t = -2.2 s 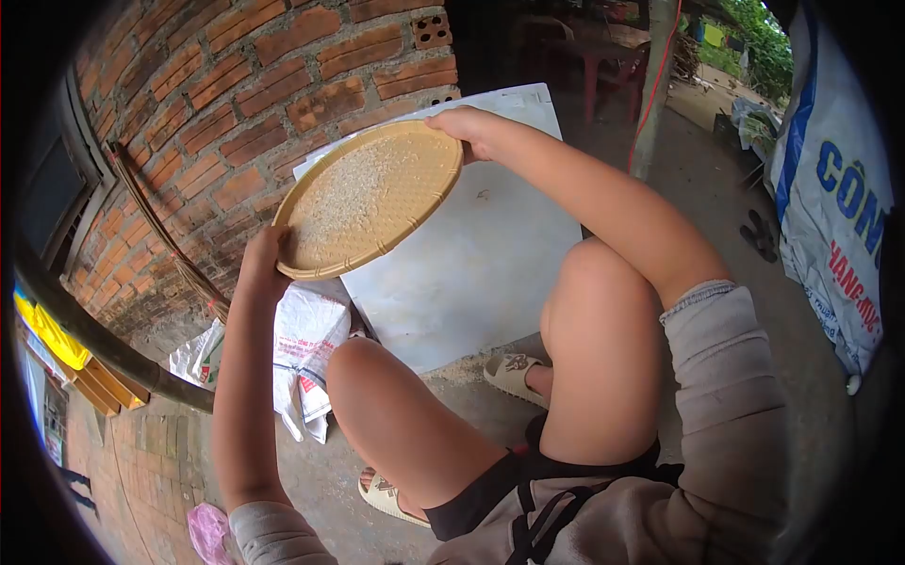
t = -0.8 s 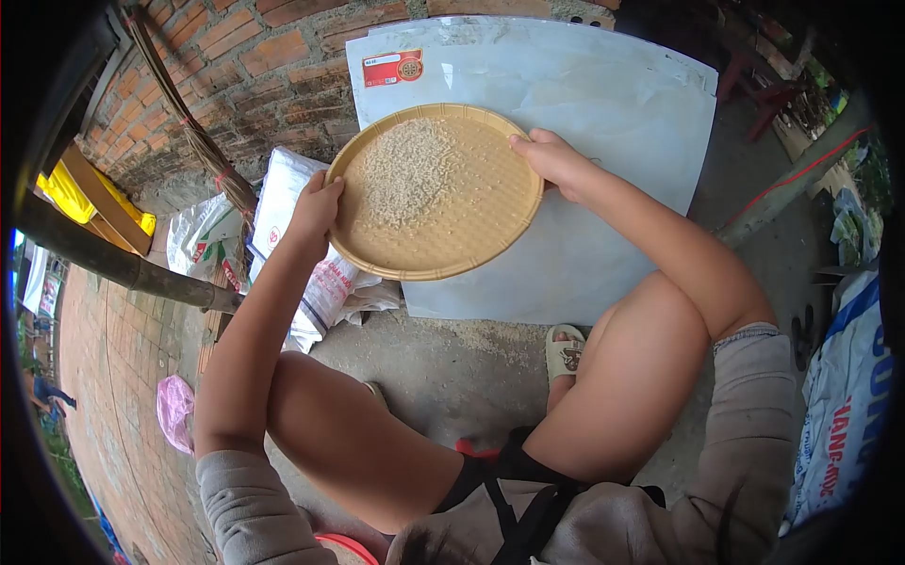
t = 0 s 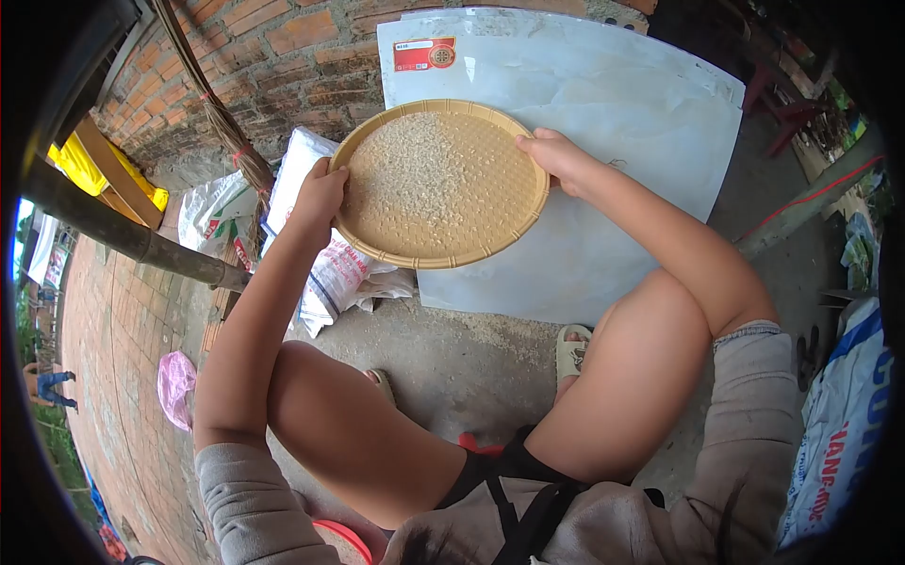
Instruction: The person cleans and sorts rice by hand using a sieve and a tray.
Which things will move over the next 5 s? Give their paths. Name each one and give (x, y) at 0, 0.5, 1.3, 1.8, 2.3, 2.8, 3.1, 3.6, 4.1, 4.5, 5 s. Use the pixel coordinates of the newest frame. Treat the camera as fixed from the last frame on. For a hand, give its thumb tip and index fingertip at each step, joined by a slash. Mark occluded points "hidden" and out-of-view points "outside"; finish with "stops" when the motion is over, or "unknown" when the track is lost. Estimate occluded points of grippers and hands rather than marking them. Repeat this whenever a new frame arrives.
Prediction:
round woven bamboo tray: (440, 184) (422, 185) (321, 247) (276, 270) (312, 246) (315, 251) (302, 258) (302, 272) (285, 260) (282, 269) (276, 263)
left hand: (345, 167)/(351, 168) (331, 174)/(336, 174) (225, 278)/(228, 276) (199, 282)/(209, 267) (224, 270)/(227, 255) (225, 274)/(227, 264) (229, 279)/(229, 273) (289, 244)/(279, 221) (292, 268)/(293, 256) (264, 268)/(265, 261) (220, 246)/(208, 231)
right hand: (520, 138)/(519, 151) (498, 132)/(496, 146) (390, 176)/(389, 193) (353, 188)/(359, 208) (390, 166)/(394, 181) (380, 175)/(381, 183) (361, 180)/(364, 188) (339, 197)/(345, 199) (331, 190)/(333, 198) (321, 196)/(323, 203) (323, 187)/(325, 197)

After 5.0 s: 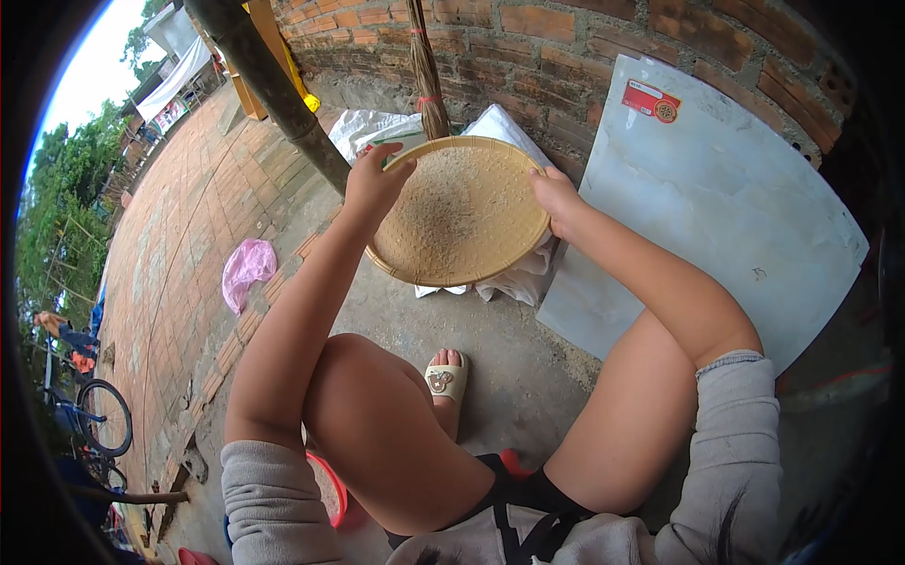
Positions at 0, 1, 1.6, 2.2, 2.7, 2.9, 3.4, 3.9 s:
round woven bamboo tray: (455, 212) (381, 252) (370, 251) (311, 239) (252, 289) (230, 311) (209, 357) (219, 350)
left hand: (414, 167)/(403, 148) (307, 247)/(310, 241) (268, 249)/(275, 244) (205, 251)/(218, 236) (191, 327)/(197, 319) (190, 355)/(194, 349) (174, 405)/(176, 397) (190, 387)/(195, 379)
right hand: (529, 170)/(523, 179) (460, 183)/(455, 198) (463, 200)/(448, 211) (404, 136)/(396, 154) (286, 208)/(284, 225) (248, 232)/(248, 243) (213, 281)/(218, 293) (228, 268)/(239, 277)

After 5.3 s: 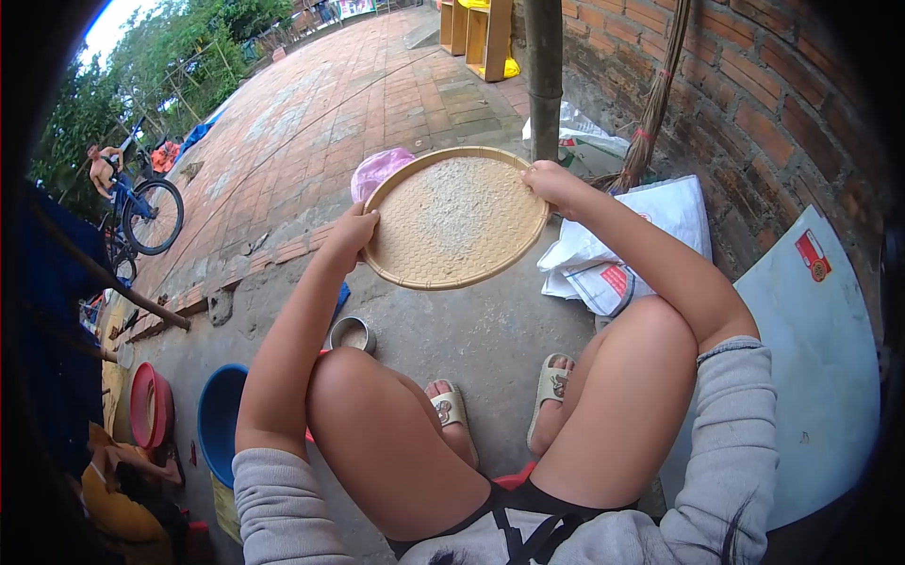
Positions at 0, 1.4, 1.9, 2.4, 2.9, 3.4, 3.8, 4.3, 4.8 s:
round woven bamboo tray: (454, 218) (474, 294) stops
left hand: (379, 212)/(381, 211) (429, 295)/(425, 288) (425, 269)/(427, 279) (432, 256)/(445, 257) (363, 316)/(363, 327) (407, 276)/(415, 285) (436, 264)/(448, 270) (433, 275)/(441, 280) (437, 261)/(451, 265)
right hand: (521, 175)/(515, 184) (510, 267)/(512, 261) (485, 300)/(477, 295) (436, 263)/(430, 258) (456, 263)/(454, 257) (471, 286)/(468, 275) (443, 264)/(442, 261) (467, 282)/(463, 272) (440, 267)/(438, 265)

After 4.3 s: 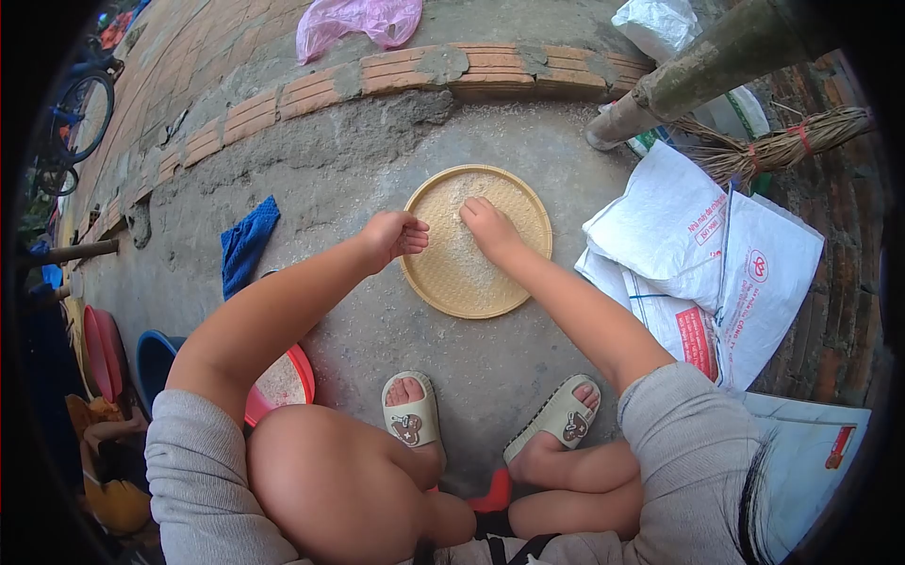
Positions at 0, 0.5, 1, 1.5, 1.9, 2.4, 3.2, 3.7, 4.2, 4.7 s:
round woven bamboo tray: (475, 242) (475, 242) (475, 242) (475, 242) (475, 242) (475, 242) (475, 242) (473, 241) (481, 235) (532, 179)
small steel pot: (270, 300) (270, 300) (270, 300) (270, 300) (270, 300) (270, 300) (270, 300) (270, 300) (290, 310) (443, 286)
left hand: (413, 219)/(425, 230) (424, 212)/(448, 224) (377, 250)/(371, 261) (299, 295)/(298, 290) (421, 251)/(430, 268) (439, 200)/(458, 215) (414, 208)/(425, 217) (311, 271)/(305, 280) (278, 286)/(292, 270) (405, 292)/(408, 283)
right hand: (467, 229)/(464, 210) (428, 244)/(425, 240) (434, 229)/(437, 223) (509, 223)/(513, 208) (461, 254)/(456, 234) (438, 230)/(437, 223) (441, 221)/(440, 215) (521, 199)/(537, 186) (543, 202)/(548, 200) (598, 204)/(599, 208)

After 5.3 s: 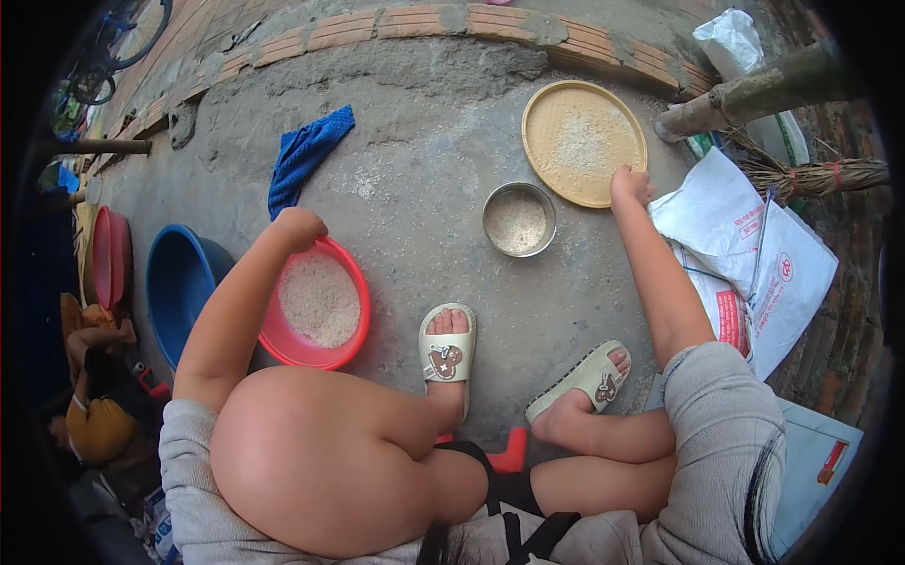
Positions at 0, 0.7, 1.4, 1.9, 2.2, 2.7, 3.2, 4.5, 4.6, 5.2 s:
small steel pot: (519, 220) (519, 220) (519, 220) (519, 220) (519, 220) (519, 220) (543, 222) (448, 215) (440, 218) (311, 210)
red plastic basin of rice: (312, 302) (421, 251) stops
large blue plastic basin: (185, 290) (184, 308) (223, 125) (434, 59) (435, 63) (425, 75) (436, 80) stops
left hand: (308, 244)/(319, 240) (200, 268)/(236, 255) (261, 166)/(267, 161) (370, 136)/(374, 132) (368, 139)/(370, 137) (350, 141)/(347, 150) (359, 101)/(356, 97) (397, 215)/(403, 203) (382, 219)/(394, 214) (291, 228)/(287, 225)
right hand: (628, 169)/(642, 181) (555, 185)/(559, 203) (547, 219)/(546, 193) (556, 217)/(552, 199) (558, 215)/(554, 198) (559, 215)/(552, 198) (575, 218)/(565, 207) (620, 196)/(609, 200) (616, 197)/(607, 201) (611, 196)/(610, 198)

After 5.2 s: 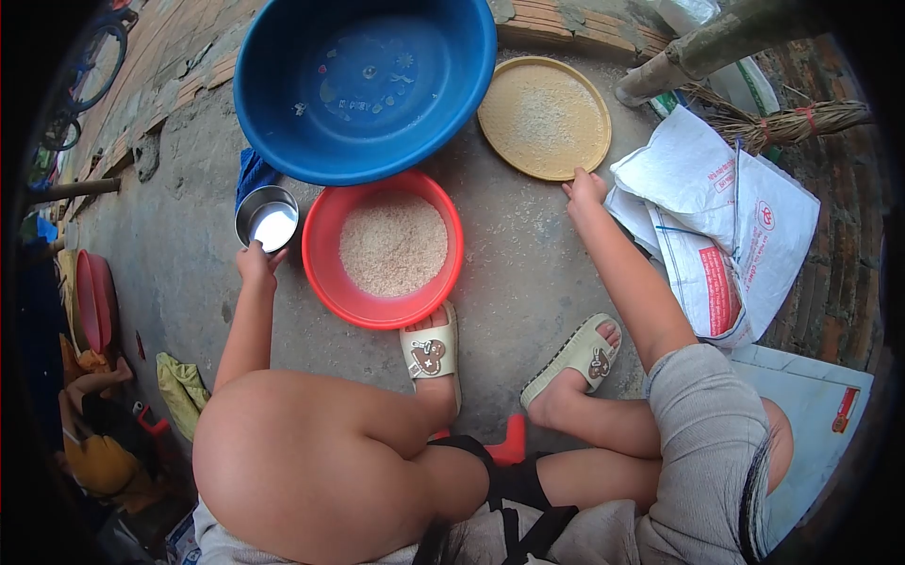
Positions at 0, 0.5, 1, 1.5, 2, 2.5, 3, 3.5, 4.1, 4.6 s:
round woven bamboo tray: (543, 119) (548, 123) (562, 124) (712, 251) (802, 446) (814, 392) (792, 488) (755, 555) (800, 478) (782, 482)
left hand: (259, 242)/(256, 240) (247, 252)/(237, 257) (269, 139)/(257, 123) (705, 140)/(677, 94) (842, 462)/(844, 419) unknown
right hand: (578, 167)/(577, 170) (581, 170)/(588, 169) (630, 162)/(627, 159) (770, 271)/(761, 260) (832, 469)/(830, 453) (845, 441)/(843, 432) (798, 484)/(794, 473) outside/(741, 558) (800, 498)/(800, 484) (786, 513)/(784, 499)

